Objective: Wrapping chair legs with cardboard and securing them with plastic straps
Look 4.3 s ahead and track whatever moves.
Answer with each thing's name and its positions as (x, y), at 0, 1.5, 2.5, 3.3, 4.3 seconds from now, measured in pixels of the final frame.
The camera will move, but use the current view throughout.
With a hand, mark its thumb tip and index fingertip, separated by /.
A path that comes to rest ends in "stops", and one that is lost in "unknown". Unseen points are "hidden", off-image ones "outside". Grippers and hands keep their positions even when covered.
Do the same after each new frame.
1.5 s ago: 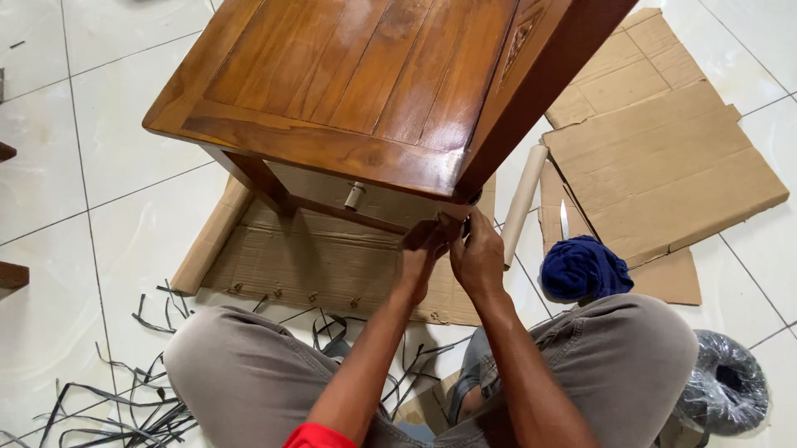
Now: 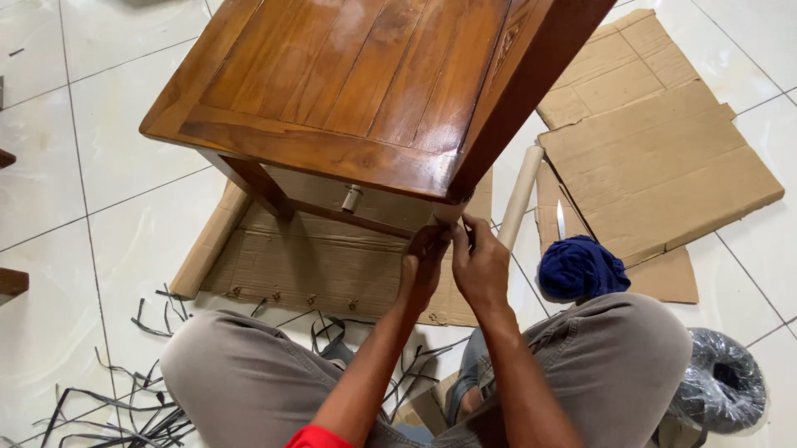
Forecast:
black plastic strap: hidden (444, 260) (446, 227) stops
left hand: (448, 244)/(454, 236) (451, 247)/(448, 242) (439, 243)/(451, 252) (442, 238)/(430, 254) (432, 242)/(438, 227)
right hand: (460, 227)/(462, 216) (448, 268)/(447, 268) (457, 237)/(454, 237) stops

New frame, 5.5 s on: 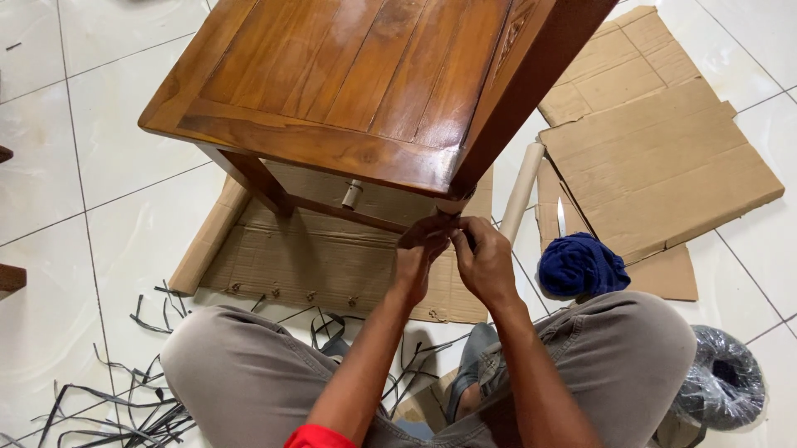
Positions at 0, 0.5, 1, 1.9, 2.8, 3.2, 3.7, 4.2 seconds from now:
left hand: (445, 237)/(442, 221) (447, 237)/(447, 225) (458, 241)/(452, 231) (420, 232)/(423, 253) (439, 236)/(447, 237) (443, 243)/(450, 239) (446, 245)/(453, 239) (452, 239)/(459, 238)
right hand: (458, 233)/(453, 229) (456, 235)/(451, 231) (458, 235)/(451, 231) (475, 194)/(486, 190) (489, 199)/(485, 198) (474, 182)/(479, 187) (466, 185)/(474, 185) (466, 201)/(469, 194)

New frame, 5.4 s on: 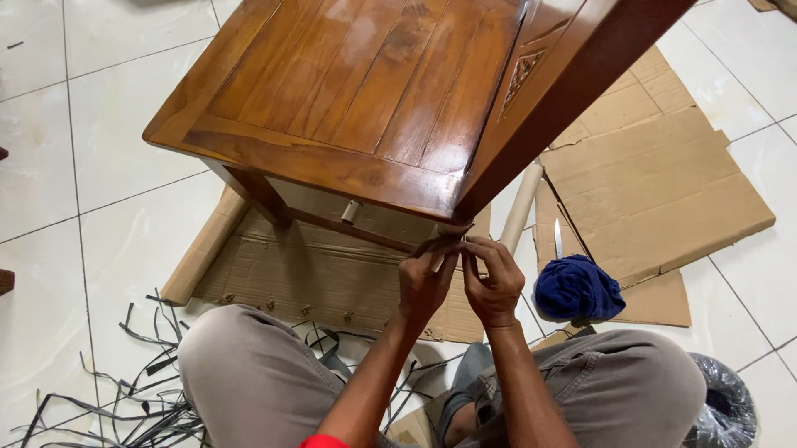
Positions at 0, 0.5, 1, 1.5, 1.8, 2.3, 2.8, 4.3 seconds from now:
left hand: (462, 248)/(461, 251) (459, 245)/(453, 240) (455, 247)/(452, 237) (458, 248)/(452, 237) (458, 243)/(452, 238) (456, 243)/(456, 240) (460, 248)/(451, 245) (455, 245)/(442, 242)
right hand: (463, 245)/(466, 248) (469, 250)/(464, 253) (466, 245)/(462, 246) (472, 238)/(471, 238) (466, 239)/(469, 238) (463, 240)/(459, 237) (464, 246)/(459, 242) (480, 239)/(490, 229)

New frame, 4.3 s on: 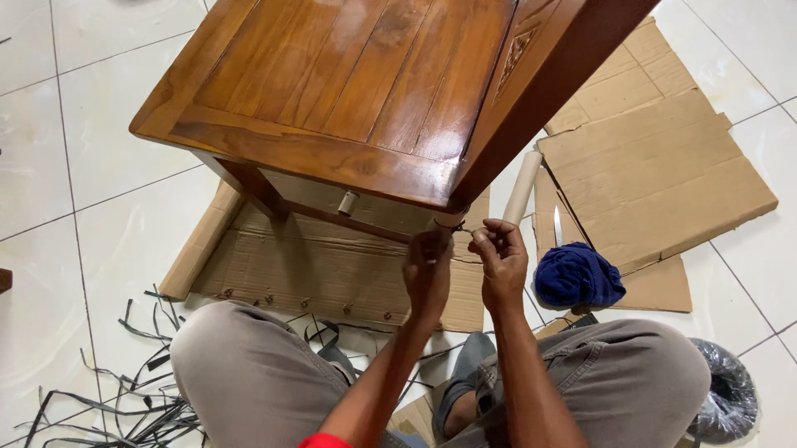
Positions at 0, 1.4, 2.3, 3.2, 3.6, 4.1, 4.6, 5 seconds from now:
black plastic strap: (458, 228) (443, 218) stops
black plastic strap: hidden hidden hidden hidden hidden (309, 314) (307, 313) (281, 310)
left hand: (452, 240)/(439, 237) (471, 233)/(464, 231) (440, 246)/(434, 246) (347, 282)/(346, 283) (311, 305)/(307, 309) (278, 335)/(273, 333) (259, 333)/(260, 325) (273, 291)/(265, 285)
right hand: (477, 234)/(487, 223) (476, 256)/(489, 254) (451, 263)/(454, 259) (389, 290)/(393, 285) (358, 299)/(360, 292) (325, 319)/(327, 313) (321, 319)/(321, 311) (291, 289)/(279, 287)

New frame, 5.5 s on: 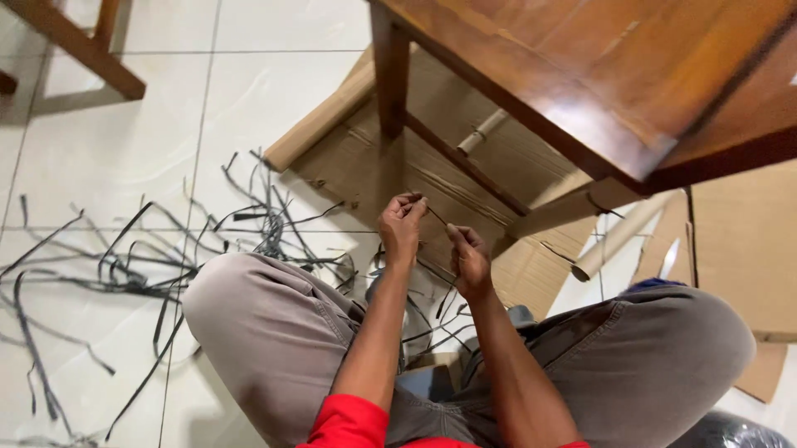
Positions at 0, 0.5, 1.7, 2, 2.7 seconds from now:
black plastic strap: (440, 219) (526, 274) (575, 257) (573, 269) (583, 241)
left hand: (425, 200)/(421, 196) (515, 223)/(512, 203) (536, 221)/(562, 209) (536, 224)/(556, 200) (525, 221)/(520, 221)
right hand: (450, 229)/(450, 232) (576, 278)/(573, 286) (575, 229)/(563, 221) (576, 230)/(562, 223) (580, 235)/(574, 235)

